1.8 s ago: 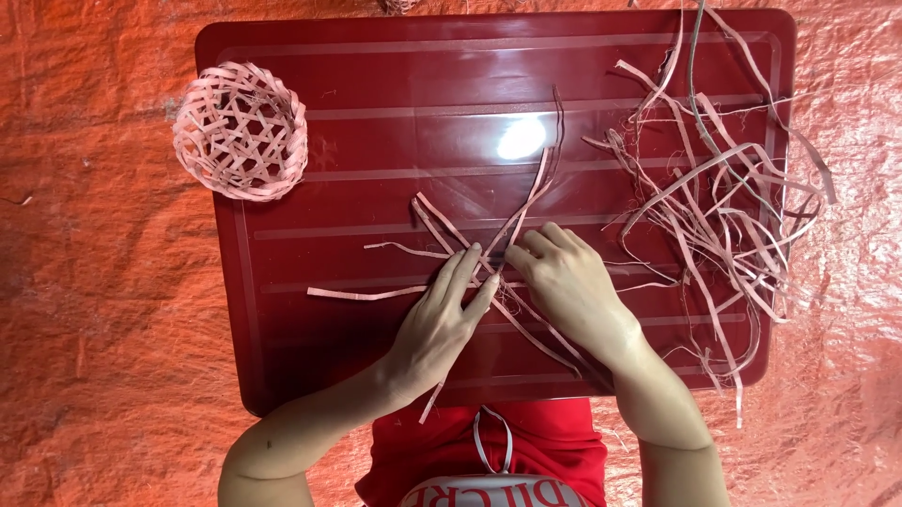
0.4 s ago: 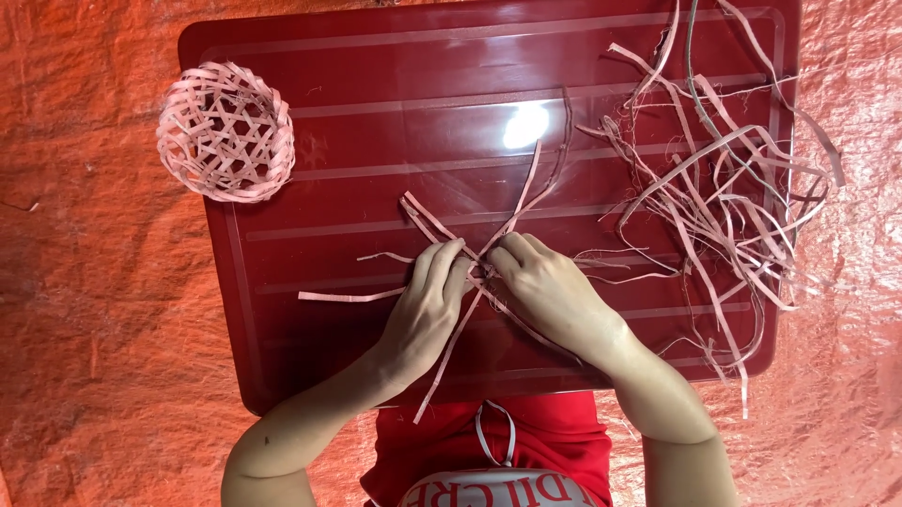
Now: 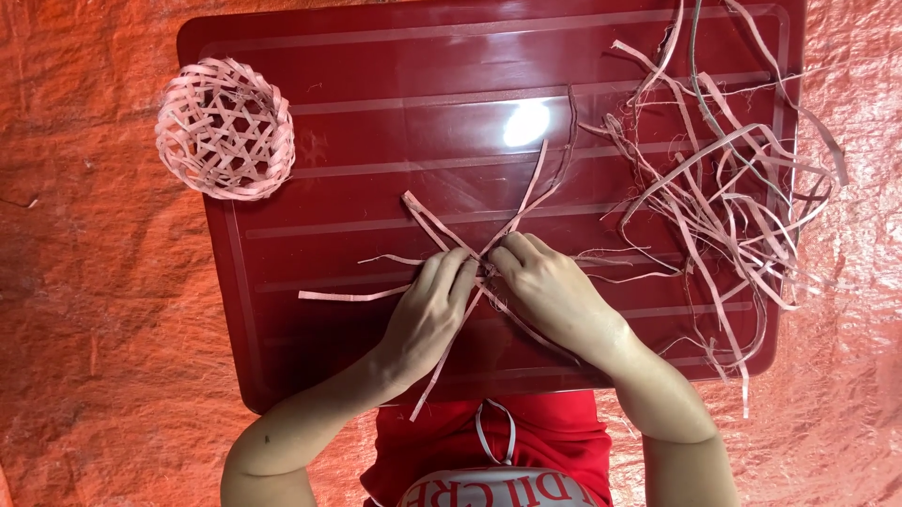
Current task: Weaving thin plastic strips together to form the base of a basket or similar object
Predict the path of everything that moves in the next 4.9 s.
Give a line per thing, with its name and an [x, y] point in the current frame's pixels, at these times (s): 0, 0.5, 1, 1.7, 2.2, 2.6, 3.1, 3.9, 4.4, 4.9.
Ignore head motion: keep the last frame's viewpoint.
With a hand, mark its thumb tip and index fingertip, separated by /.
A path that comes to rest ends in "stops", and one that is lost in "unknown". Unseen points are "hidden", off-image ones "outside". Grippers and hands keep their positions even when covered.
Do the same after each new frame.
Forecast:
left hand: [465, 278]/[473, 266] [475, 281]/[486, 266] [475, 283]/[475, 281] [471, 284]/[488, 266] [468, 285]/[489, 266] [469, 284]/[489, 266] [472, 288]/[495, 268] [472, 285]/[494, 266] [470, 282]/[490, 262] [470, 283]/[486, 263]
right hand: [509, 264]/[504, 266] [499, 269]/[494, 250] [462, 266]/[446, 216] [510, 258]/[498, 249] [517, 247]/[493, 233] [510, 224]/[486, 232] [496, 218]/[478, 218] [499, 236]/[499, 225] [511, 269]/[523, 274] [522, 306]/[535, 295]

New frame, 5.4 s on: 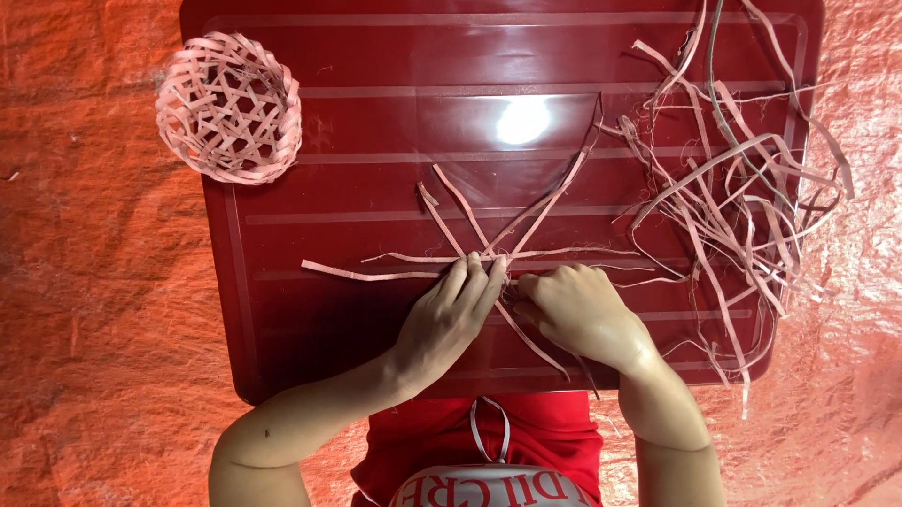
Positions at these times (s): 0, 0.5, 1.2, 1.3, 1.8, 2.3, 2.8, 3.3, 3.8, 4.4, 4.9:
left hand: [476, 278]/[501, 256] [477, 280]/[504, 260] [474, 278]/[514, 261] [472, 276]/[515, 260] [473, 272]/[508, 265] [470, 272]/[508, 261] [473, 274]/[505, 263] [457, 273]/[481, 259] [471, 278]/[484, 262] stops
right hand: [546, 318]/[544, 298] [539, 313]/[541, 289] [522, 304]/[532, 282] [518, 313]/[526, 290] [515, 307]/[520, 281] [520, 297]/[526, 283] [518, 297]/[523, 273] [529, 297]/[526, 257] [514, 296]/[520, 260] [512, 271]/[521, 267] [523, 272]/[521, 266]

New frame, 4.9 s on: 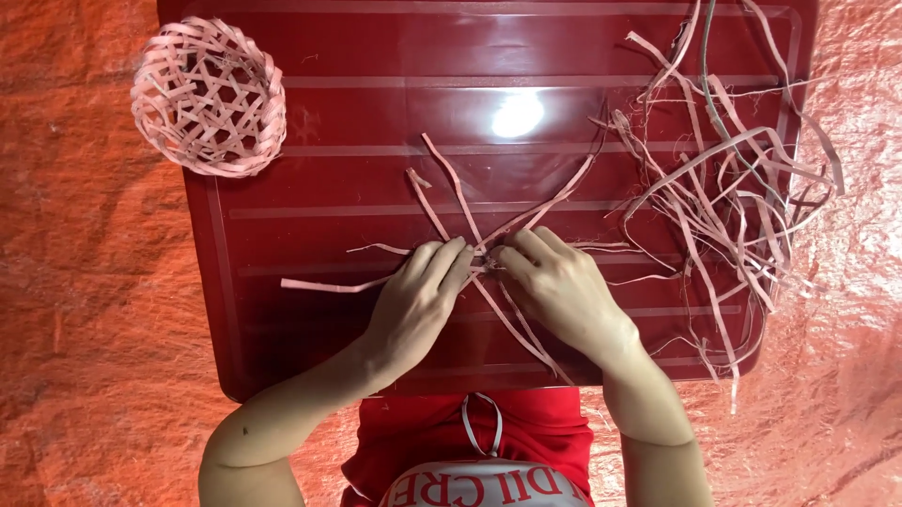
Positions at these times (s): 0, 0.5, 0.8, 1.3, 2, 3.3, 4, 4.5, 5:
left hand: [455, 268]/[471, 249] [455, 266]/[471, 254] [458, 264]/[469, 252] [461, 261]/[472, 252] [459, 261]/[472, 248] [452, 262]/[447, 254] [452, 261]/[449, 247] [457, 258]/[454, 242] [459, 251]/[469, 236]
right hand: [512, 265]/[509, 258] [509, 273]/[511, 268] [513, 279]/[503, 262] [500, 272]/[493, 262] [477, 281]/[482, 256] [484, 282]/[481, 260] stops

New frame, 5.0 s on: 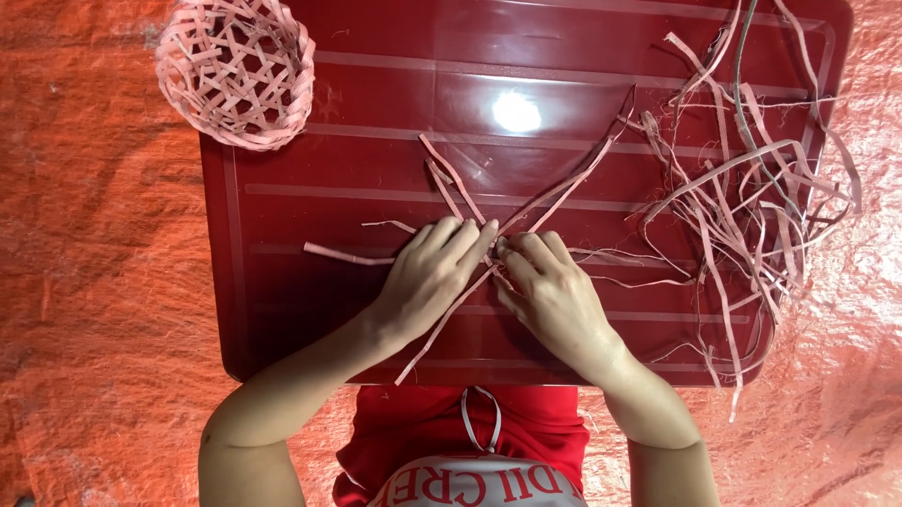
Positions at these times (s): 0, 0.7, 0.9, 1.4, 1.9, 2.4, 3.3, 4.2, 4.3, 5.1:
left hand: [479, 243]/[490, 228] [473, 242]/[488, 230] [471, 240]/[483, 229] [477, 246]/[479, 242] [469, 253]/[475, 243] [473, 249]/[478, 237] [474, 256]/[484, 233] [491, 257]/[480, 235] [490, 257]/[478, 237] [484, 253]/[490, 238]
right hand: [502, 276]/[502, 252] [501, 283]/[501, 253] [521, 270]/[515, 251] [518, 268]/[520, 255] [523, 261]/[512, 253] [510, 274]/[507, 249] [510, 283]/[509, 254] [530, 268]/[518, 262] stops

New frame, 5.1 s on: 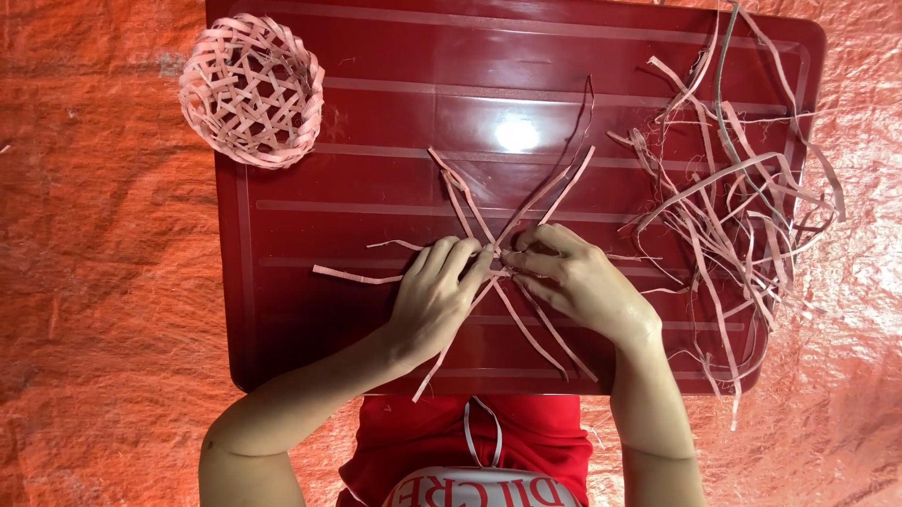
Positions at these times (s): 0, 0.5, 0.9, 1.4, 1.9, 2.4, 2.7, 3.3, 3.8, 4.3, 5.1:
long curved pink strip: [713, 175] [713, 175] [713, 175] [713, 175] [713, 175] [713, 175] [712, 173] [719, 156] [745, 121] [628, 91] [408, 258]
left hand: [483, 265]/[488, 251] [490, 269]/[497, 253] [480, 267]/[491, 255] [479, 267]/[489, 253] [480, 270]/[492, 252] [470, 268]/[506, 246] [468, 278]/[498, 247] [485, 285]/[511, 261] [486, 289]/[512, 265] [496, 287]/[513, 267] [409, 263]/[425, 232]
right hand: [522, 280]/[516, 268] [524, 281]/[514, 270] [520, 278]/[512, 268] [523, 283]/[518, 266] [517, 280]/[509, 266] [581, 236]/[578, 218] [707, 187]/[710, 183] [678, 205]/[676, 220] [702, 202]/[704, 197] [663, 194]/[660, 186] [576, 240]/[558, 242]

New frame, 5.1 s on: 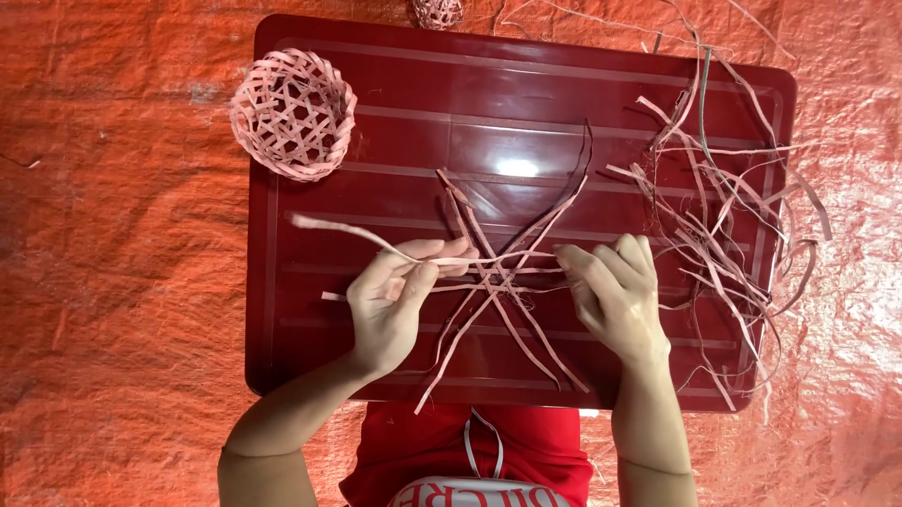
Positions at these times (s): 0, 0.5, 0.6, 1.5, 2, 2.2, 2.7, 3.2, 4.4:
long curved pink strip: [427, 262] [423, 260] [427, 265] [763, 184] [758, 174] hidden hidden hidden hidden
flat pink strip: hidden hidden hidden [689, 238] [689, 220] [633, 258] [479, 259] [466, 254] [424, 277]
left hand: [429, 264]/[444, 238] [411, 261]/[415, 244] [420, 268]/[424, 250] [515, 317]/[522, 278] [515, 317]/[522, 292] [521, 334]/[533, 284] [439, 259]/[473, 231] [406, 245]/[443, 221] [497, 277]/[493, 251]
right hand: [574, 255]/[559, 257] [569, 259]/[559, 252] [569, 259]/[558, 254] [746, 224]/[742, 219] [683, 206]/[687, 204] [624, 248]/[617, 249] [581, 275]/[591, 237] [591, 255]/[584, 238] [568, 253]/[558, 246]

